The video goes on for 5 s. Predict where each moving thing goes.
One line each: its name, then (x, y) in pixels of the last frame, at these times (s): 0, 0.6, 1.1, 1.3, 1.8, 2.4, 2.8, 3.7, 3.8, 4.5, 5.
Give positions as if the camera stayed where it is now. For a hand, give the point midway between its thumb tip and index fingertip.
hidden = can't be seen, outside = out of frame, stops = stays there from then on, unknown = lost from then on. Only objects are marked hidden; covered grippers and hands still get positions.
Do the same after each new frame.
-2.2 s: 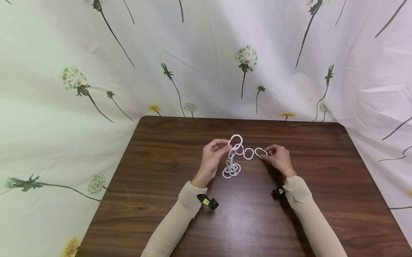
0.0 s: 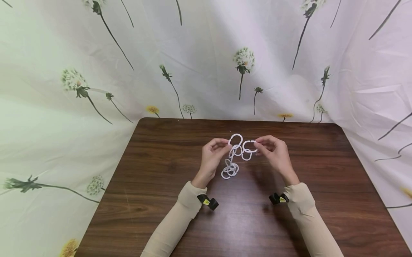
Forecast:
white plastic ring link: (250, 146) (249, 146) (246, 149) (245, 150) (243, 153) (242, 155) (241, 154) (246, 146) (247, 146) (244, 145) (241, 147)
left hand: (222, 145) (224, 147) (227, 149) (228, 150) (229, 152) (227, 153) (226, 152) (227, 153) (227, 154) (226, 148) (228, 147)
right hand: (247, 143) (245, 142) (241, 144) (240, 145) (237, 148) (236, 151) (237, 150) (242, 142) (243, 141) (242, 140) (240, 142)

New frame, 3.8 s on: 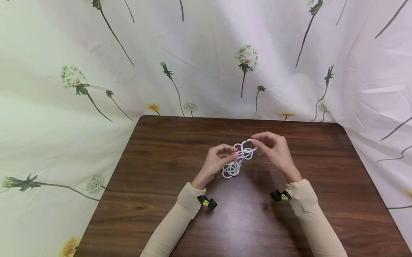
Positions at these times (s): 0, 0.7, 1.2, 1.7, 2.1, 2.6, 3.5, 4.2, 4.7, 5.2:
white plastic ring link: (248, 146) (246, 145) (243, 146) (243, 146) (239, 144) (235, 140) (229, 137) (231, 137) stops
left hand: (229, 153) (228, 147) (229, 146) (228, 146) (224, 144) (220, 142) (215, 139) (216, 138) stops
right hand: (245, 140) (244, 139) (241, 142) (243, 140) (246, 140) (244, 148) (239, 153) (240, 151) (246, 148) (246, 147)

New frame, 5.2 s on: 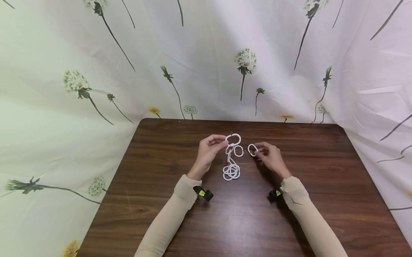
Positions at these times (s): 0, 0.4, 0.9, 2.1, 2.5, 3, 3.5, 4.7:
white plastic ring link: (233, 139) (234, 139) (235, 139) (239, 142) (240, 143) (241, 143) (240, 143) (240, 149)
white plastic ring link: (252, 150) (253, 146) (252, 140) (244, 135) (244, 136) (243, 136) (247, 133) (244, 136)
left hand: (219, 141) (220, 140) (221, 140) (225, 142) (227, 143) (227, 145) (227, 146) (224, 135)
right hand: (246, 149) (248, 146) (247, 140) (240, 136) (238, 137) (238, 138) (241, 136) (239, 139)

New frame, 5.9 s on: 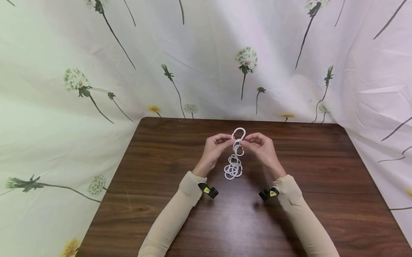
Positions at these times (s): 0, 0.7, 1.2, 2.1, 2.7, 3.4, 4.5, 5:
white plastic ring link: (239, 150) (239, 150) (239, 150) (243, 151) (248, 153) (256, 154) (254, 137) (248, 137)

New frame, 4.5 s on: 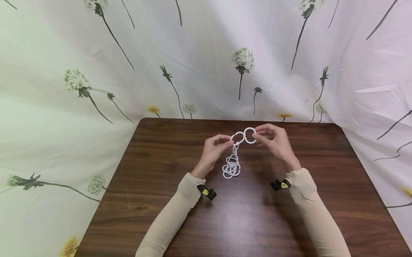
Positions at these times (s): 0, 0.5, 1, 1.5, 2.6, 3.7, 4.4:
white plastic link chain: hidden (232, 165) (232, 165) (232, 165) (232, 164) (242, 158) (246, 157)
white plastic ring link: hidden (238, 149) (238, 150) (237, 150) (237, 149) (254, 142) (262, 143)
white plastic ring link: hidden (240, 140) (239, 141) (239, 140) (238, 140) (259, 134) (268, 135)
white plastic ring link: (250, 136) (244, 136) (242, 137) (241, 137) (245, 130) (263, 123) (274, 125)
right hand: (246, 134) (241, 134) (238, 135) (237, 135) (240, 129) (258, 122) (269, 124)

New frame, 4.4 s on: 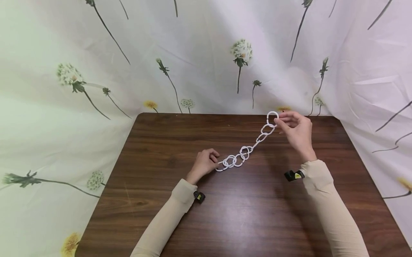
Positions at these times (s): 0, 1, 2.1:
white plastic link chain: (245, 152) (250, 153) (253, 148)
white plastic ring link: (261, 138) (272, 139) (282, 139)
white plastic ring link: (267, 129) (281, 132) (294, 135)
white plastic ring link: (273, 119) (290, 123) (307, 130)
left hand: (210, 161) (202, 160) (194, 153)
right hand: (269, 118) (285, 122) (301, 127)

